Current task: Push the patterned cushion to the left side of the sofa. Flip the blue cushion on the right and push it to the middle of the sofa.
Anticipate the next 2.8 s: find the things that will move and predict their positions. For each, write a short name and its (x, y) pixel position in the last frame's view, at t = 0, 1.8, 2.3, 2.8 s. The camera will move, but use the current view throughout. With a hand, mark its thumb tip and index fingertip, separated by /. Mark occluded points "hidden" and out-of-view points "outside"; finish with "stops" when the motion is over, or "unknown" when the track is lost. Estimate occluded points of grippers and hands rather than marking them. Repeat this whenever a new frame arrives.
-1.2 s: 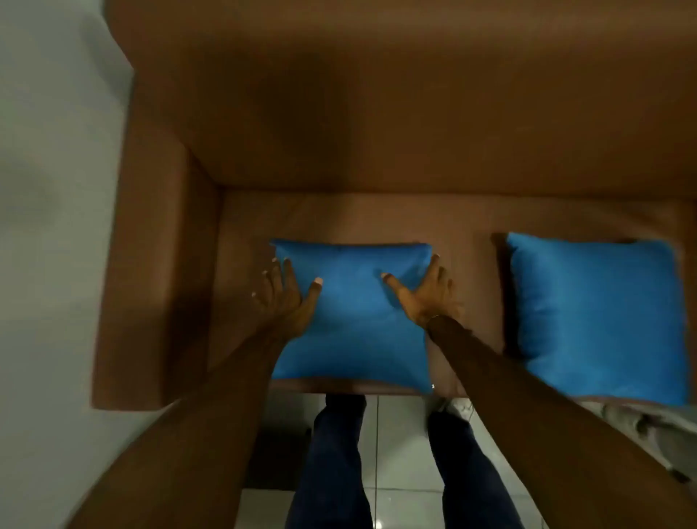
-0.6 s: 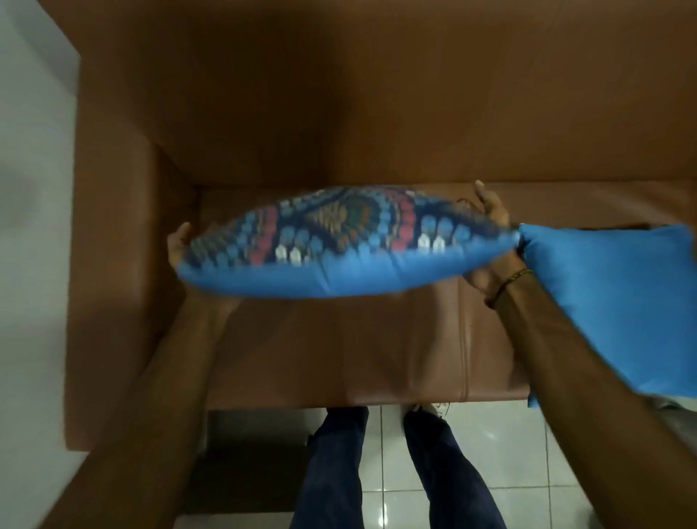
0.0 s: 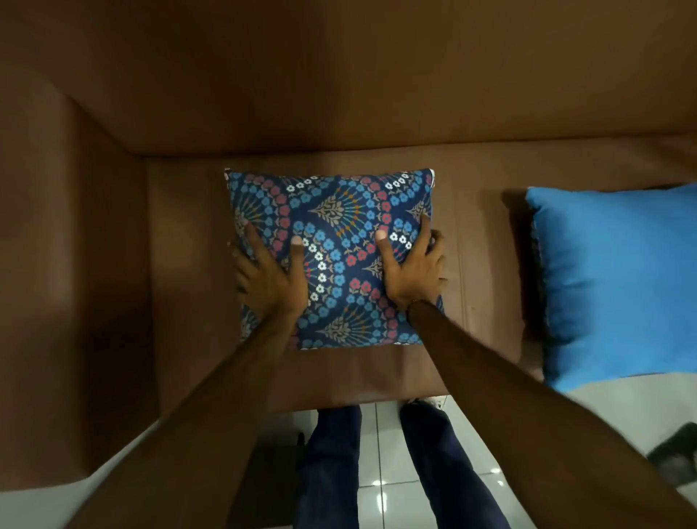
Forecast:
blue cushion with patterned side: (333, 259) (293, 152) stops
blue cushion with patterned side: (623, 284) (606, 287) (669, 187) (583, 253)
left hand: (302, 242)/(253, 229) (567, 238)/(529, 249) (650, 151)/(650, 165) (625, 240)/(562, 218)
right hand: (375, 237)/(420, 222) (684, 243)/outside outside (659, 242)/(689, 236)

